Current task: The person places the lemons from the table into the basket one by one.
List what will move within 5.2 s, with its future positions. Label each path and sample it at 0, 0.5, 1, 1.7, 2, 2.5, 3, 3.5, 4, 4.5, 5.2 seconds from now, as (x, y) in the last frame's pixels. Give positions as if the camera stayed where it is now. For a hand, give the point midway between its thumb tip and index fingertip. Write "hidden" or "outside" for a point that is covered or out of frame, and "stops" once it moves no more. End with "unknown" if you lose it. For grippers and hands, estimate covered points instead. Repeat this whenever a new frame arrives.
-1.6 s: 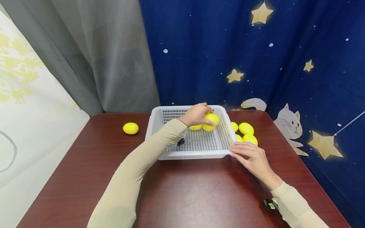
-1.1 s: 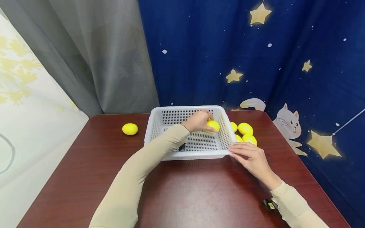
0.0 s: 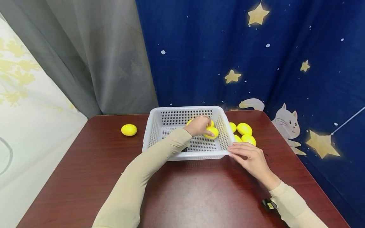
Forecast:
yellow lemon: (129, 130) (129, 130) (129, 130) (129, 130) (129, 130) (129, 130) (129, 130) (130, 130) (129, 129) (130, 129) (130, 120)
left hand: (209, 132) (209, 132) (209, 128) (198, 116) (171, 106) (135, 111) (129, 123) (129, 129) (128, 129) (128, 128) (128, 119)

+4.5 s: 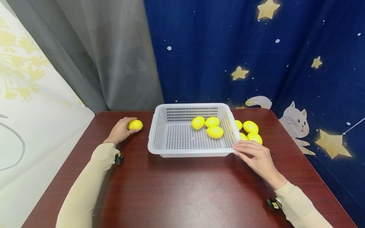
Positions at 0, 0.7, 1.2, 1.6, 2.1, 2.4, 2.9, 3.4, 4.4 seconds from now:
yellow lemon: (135, 125) (135, 116) (141, 110) (150, 104) (165, 100) (176, 102) (189, 106) (196, 110) (203, 127)
left hand: (133, 125) (133, 115) (139, 109) (149, 103) (164, 99) (175, 101) (188, 106) (196, 111) (203, 127)

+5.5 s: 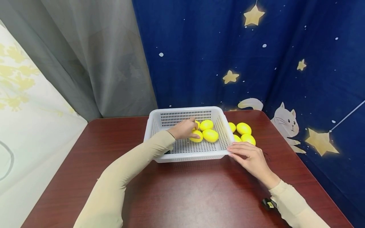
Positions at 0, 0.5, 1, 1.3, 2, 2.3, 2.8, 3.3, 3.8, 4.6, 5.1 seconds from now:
left hand: (196, 135) (194, 134) (189, 124) (184, 121) (160, 134) (151, 146) (148, 155) (147, 158) stops

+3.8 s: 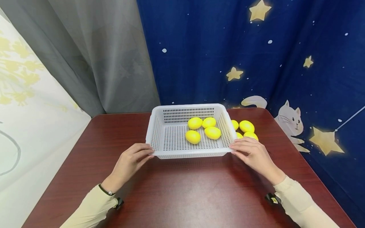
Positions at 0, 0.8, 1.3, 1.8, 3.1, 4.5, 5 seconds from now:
right hand: (228, 152) (229, 151) (230, 147) (239, 139) (235, 137) stops

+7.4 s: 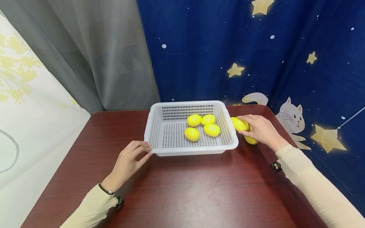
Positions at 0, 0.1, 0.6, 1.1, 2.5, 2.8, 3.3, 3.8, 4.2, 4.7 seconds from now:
yellow lemon: (240, 125) (240, 125) (240, 121) (237, 117) (223, 112) (220, 111) (217, 110) (211, 109) (206, 107) (202, 107)
right hand: (236, 125) (236, 125) (236, 121) (233, 118) (219, 114) (216, 112) (212, 111) (206, 110) (201, 109) (198, 109)

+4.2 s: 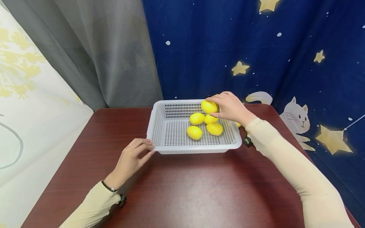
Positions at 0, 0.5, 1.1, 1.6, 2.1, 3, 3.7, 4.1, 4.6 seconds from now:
yellow lemon: (210, 106) (206, 106) (199, 106) (195, 106) (191, 106) (183, 110) (182, 113) (181, 113) (180, 115)
right hand: (205, 108) (201, 107) (194, 107) (189, 107) (185, 107) (178, 111) (177, 113) (175, 115) (175, 117)

